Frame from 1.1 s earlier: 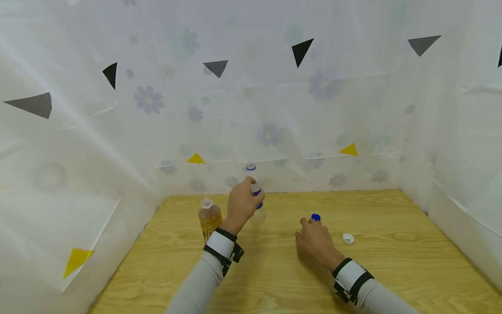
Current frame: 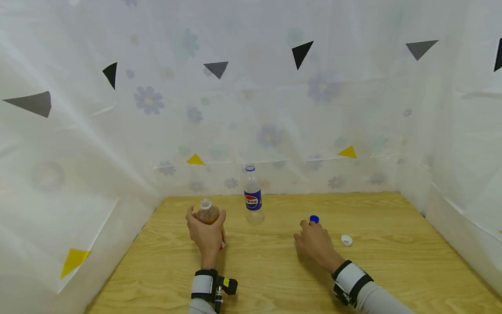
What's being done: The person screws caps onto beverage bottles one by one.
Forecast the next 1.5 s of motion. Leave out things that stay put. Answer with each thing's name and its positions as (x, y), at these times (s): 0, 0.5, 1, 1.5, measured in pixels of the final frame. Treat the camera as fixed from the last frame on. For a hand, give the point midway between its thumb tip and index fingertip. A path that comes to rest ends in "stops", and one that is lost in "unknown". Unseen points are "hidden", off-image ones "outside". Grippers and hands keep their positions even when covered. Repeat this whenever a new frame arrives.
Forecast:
amber tea bottle: (212, 226) (212, 225) (230, 223) (258, 223)
left hand: (211, 208) (217, 216) (238, 214) (266, 220)

